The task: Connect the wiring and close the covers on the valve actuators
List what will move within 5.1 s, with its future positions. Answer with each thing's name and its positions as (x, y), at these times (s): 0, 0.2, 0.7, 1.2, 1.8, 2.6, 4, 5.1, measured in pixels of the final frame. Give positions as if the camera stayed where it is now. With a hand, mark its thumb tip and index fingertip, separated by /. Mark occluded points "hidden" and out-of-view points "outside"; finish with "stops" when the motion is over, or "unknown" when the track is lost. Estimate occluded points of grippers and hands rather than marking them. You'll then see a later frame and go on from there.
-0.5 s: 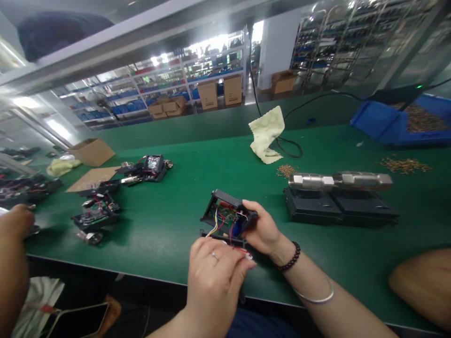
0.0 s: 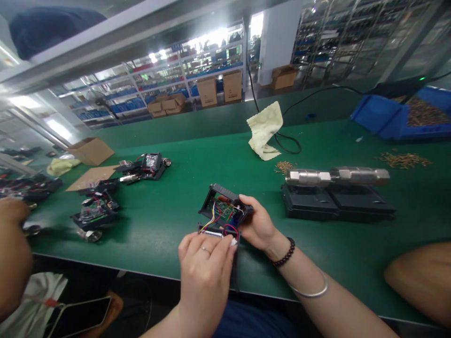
black valve actuator with steel valve: (224, 223) (223, 224) (223, 223) (226, 221) (226, 215) (223, 221) (229, 235) (215, 255)
left hand: (230, 243)/(235, 240) (229, 244)/(235, 240) (230, 247)/(238, 252) (226, 237)/(233, 240) (232, 235)/(238, 235) (234, 250)/(245, 239) (229, 240)/(224, 224) (214, 280)/(193, 230)
right hand: (236, 196)/(222, 199) (235, 197)/(221, 199) (236, 197)/(223, 201) (242, 193)/(229, 197) (242, 194)/(230, 200) (243, 207)/(232, 201) (241, 233)/(232, 214) (219, 276)/(209, 239)

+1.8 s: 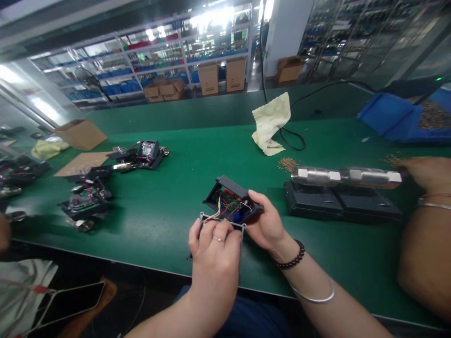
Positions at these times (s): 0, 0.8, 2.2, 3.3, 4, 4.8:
black valve actuator with steel valve: (228, 212) (213, 221) (215, 236) (198, 252) (191, 248) (211, 245)
left hand: (235, 233)/(241, 233) (238, 250)/(247, 237) (232, 238)/(226, 220) (213, 277)/(192, 225) (194, 269)/(206, 224) (203, 255)/(205, 219)
right hand: (247, 190)/(233, 197) (249, 205)/(236, 197) (248, 234)/(237, 212) (219, 274)/(210, 237) (224, 269)/(208, 236) (243, 262)/(224, 235)

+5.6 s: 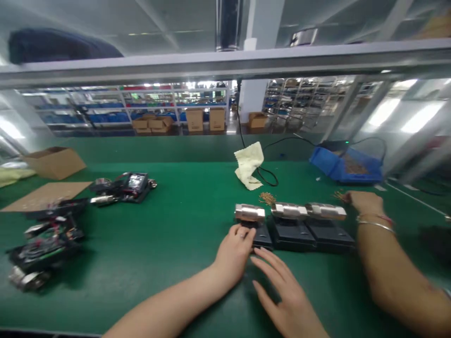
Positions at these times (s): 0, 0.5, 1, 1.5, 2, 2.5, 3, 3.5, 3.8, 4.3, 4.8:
black valve actuator with steel valve: (252, 225) (256, 225) (252, 219) (241, 201) (217, 179) stops
black valve actuator with steel valve: (291, 227) (291, 227) (287, 224) (287, 226) (287, 234) (289, 233) (292, 235) stops
pale yellow cloth: (249, 165) (249, 165) (249, 165) (249, 165) (247, 162) (244, 216) (245, 242) (245, 245) (245, 246) (242, 230) (242, 227)
left hand: (244, 242)/(254, 232) (236, 254)/(238, 230) (240, 232)/(244, 220) (251, 228)/(256, 216) (249, 187)/(245, 172) (242, 221)/(243, 223) (268, 253)/(270, 247) (269, 246)/(271, 245) (269, 251)/(271, 246) (264, 235)/(266, 234) (273, 237)/(272, 224)
right hand: (258, 277)/(248, 259) (262, 267)/(263, 246) (283, 220)/(274, 213) (281, 216)/(275, 203) (284, 221)/(276, 204) stops

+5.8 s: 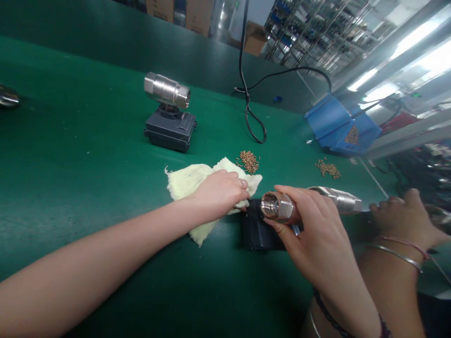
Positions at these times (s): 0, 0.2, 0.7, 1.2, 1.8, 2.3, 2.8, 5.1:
pale yellow cloth: (208, 188) (208, 188) (208, 188) (209, 187) (210, 187) (210, 186) (210, 187) (201, 259)
left hand: (243, 208)/(243, 201) (247, 215)/(244, 202) (246, 217)/(243, 202) (245, 209)/(243, 202) (244, 210)/(242, 202) (243, 210)/(241, 202) (242, 206)/(241, 202) (208, 329)/outside

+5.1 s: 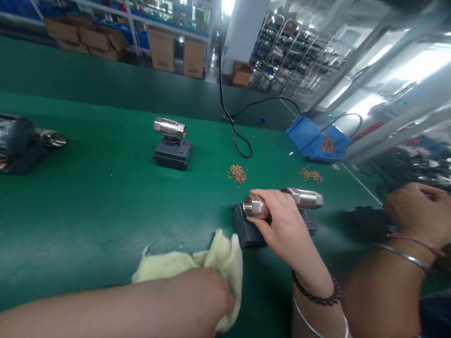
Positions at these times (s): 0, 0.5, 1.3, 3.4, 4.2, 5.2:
black valve actuator with steel valve: (252, 221) (254, 221) (255, 221) (277, 218) stops
black valve actuator with steel valve: hidden hidden hidden outside (123, 335) (139, 314)
pale yellow cloth: (204, 268) (2, 76) (80, 138) stops
left hand: (207, 312)/(216, 318) (95, 90)/(100, 69) (184, 172)/(181, 154) outside/(8, 290) (43, 327)/(114, 280) outside/(125, 323)
right hand: (254, 210)/(249, 195) (254, 211)/(247, 193) (253, 211)/(248, 193) (185, 268)/(191, 234) (162, 270)/(139, 279) (168, 250)/(157, 227)

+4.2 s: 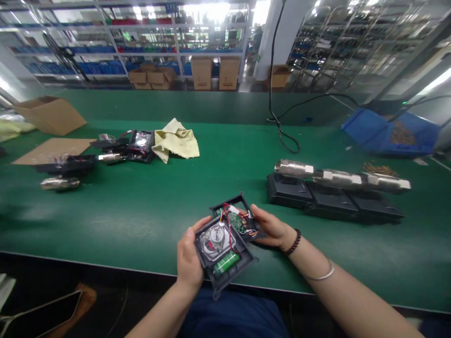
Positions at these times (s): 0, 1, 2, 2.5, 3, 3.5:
black valve actuator with steel valve: (227, 242) (247, 217) (252, 222) (255, 225) (254, 226) (254, 218)
left hand: (191, 225)/(209, 221) (222, 214)/(243, 216) (248, 220)/(248, 220) (238, 213)/(243, 209) (240, 203)/(243, 201) (282, 241)/(275, 243)
right hand: (249, 208)/(230, 217) (257, 191)/(242, 184) (257, 191)/(241, 189) (258, 196)/(240, 193) (259, 196)/(244, 197) (259, 201)/(242, 197)

